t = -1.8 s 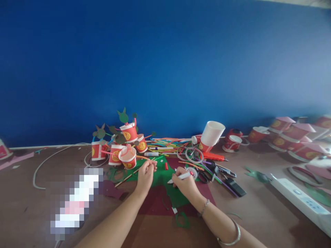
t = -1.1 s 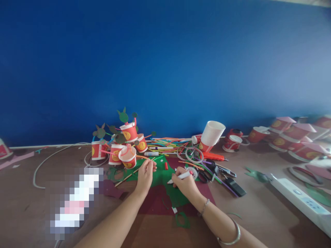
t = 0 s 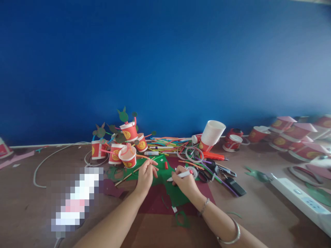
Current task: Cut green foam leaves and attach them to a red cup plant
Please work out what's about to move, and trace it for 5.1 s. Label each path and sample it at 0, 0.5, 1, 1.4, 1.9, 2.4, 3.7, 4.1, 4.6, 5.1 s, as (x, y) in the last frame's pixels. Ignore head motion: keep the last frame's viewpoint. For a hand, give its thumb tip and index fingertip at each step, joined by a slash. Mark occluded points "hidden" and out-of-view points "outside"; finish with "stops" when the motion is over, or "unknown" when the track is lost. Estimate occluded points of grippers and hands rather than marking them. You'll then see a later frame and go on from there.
white marker pen with red end: (180, 176) (179, 176) (179, 176) (179, 176) (179, 176) (179, 176) (173, 177) stops
left hand: (152, 164)/(156, 165) (151, 165)/(156, 166) (148, 165)/(152, 166) (147, 165)/(151, 165) stops
right hand: (172, 173)/(176, 178) (172, 174)/(176, 179) (171, 173)/(176, 179) (171, 173)/(176, 178) (171, 173)/(175, 178) (172, 174)/(176, 179) (166, 175)/(169, 179) stops

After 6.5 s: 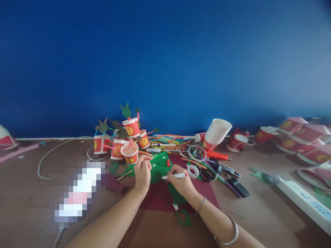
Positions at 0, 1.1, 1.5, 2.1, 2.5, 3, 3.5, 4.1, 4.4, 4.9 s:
white marker pen with red end: (175, 176) (175, 176) (175, 175) (174, 175) (174, 175) (174, 176) (177, 172) (182, 171) stops
left hand: (147, 161)/(151, 162) (147, 161)/(151, 162) (147, 161)/(151, 162) (147, 161)/(151, 162) (147, 161)/(151, 163) (147, 162)/(151, 162) (147, 159)/(151, 160) (150, 168)/(153, 169) (145, 165)/(149, 166) (147, 167)/(150, 168)
right hand: (169, 174)/(171, 178) (168, 173)/(171, 178) (168, 173)/(171, 177) (168, 173)/(170, 178) (167, 172)/(170, 178) (168, 173)/(170, 178) (172, 169)/(173, 173) (176, 166)/(177, 172) (175, 169)/(179, 174) (174, 170)/(178, 175)

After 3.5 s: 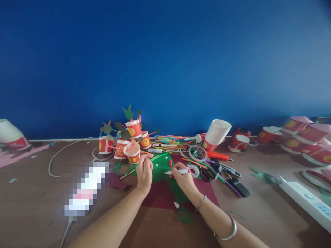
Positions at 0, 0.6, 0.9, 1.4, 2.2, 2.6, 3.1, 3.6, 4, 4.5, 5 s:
white marker pen with red end: (178, 172) (182, 171) (184, 171) (183, 173) (184, 171) (179, 167) (169, 169) stops
left hand: (148, 159)/(152, 160) (152, 167)/(155, 168) (147, 164)/(150, 166) (148, 166)/(152, 168) (149, 166)/(152, 167) (148, 167)/(152, 167) (148, 167)/(152, 167) (146, 169)/(149, 166) stops
right hand: (173, 169)/(174, 173) (176, 165)/(178, 172) (176, 168)/(180, 174) (175, 170)/(179, 175) (176, 165)/(181, 173) (169, 163)/(172, 169) (161, 166)/(166, 171) (158, 168)/(163, 172) stops

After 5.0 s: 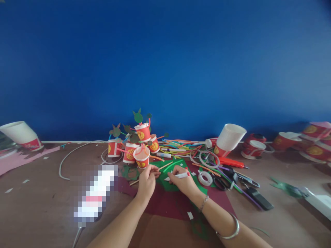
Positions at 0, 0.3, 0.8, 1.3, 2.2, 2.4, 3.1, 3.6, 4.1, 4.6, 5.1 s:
white marker pen with red end: (177, 176) (178, 177) (179, 177) (178, 177) (177, 176) (183, 172) (181, 175) stops
right hand: (169, 173)/(173, 179) (170, 174)/(175, 179) (172, 174)/(175, 178) (171, 176)/(175, 179) (168, 173)/(173, 178) (175, 170)/(179, 175) (174, 172)/(178, 177) (174, 171)/(178, 177) (176, 171)/(180, 176) (177, 173)/(181, 176) (176, 174)/(180, 177)

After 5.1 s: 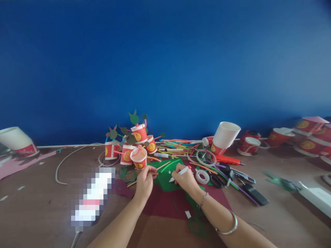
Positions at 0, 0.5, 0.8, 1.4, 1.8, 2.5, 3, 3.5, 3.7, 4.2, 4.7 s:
right hand: (174, 174)/(178, 176) (171, 172)/(176, 176) (172, 169)/(176, 173) (168, 172)/(173, 176) (167, 174)/(171, 178) stops

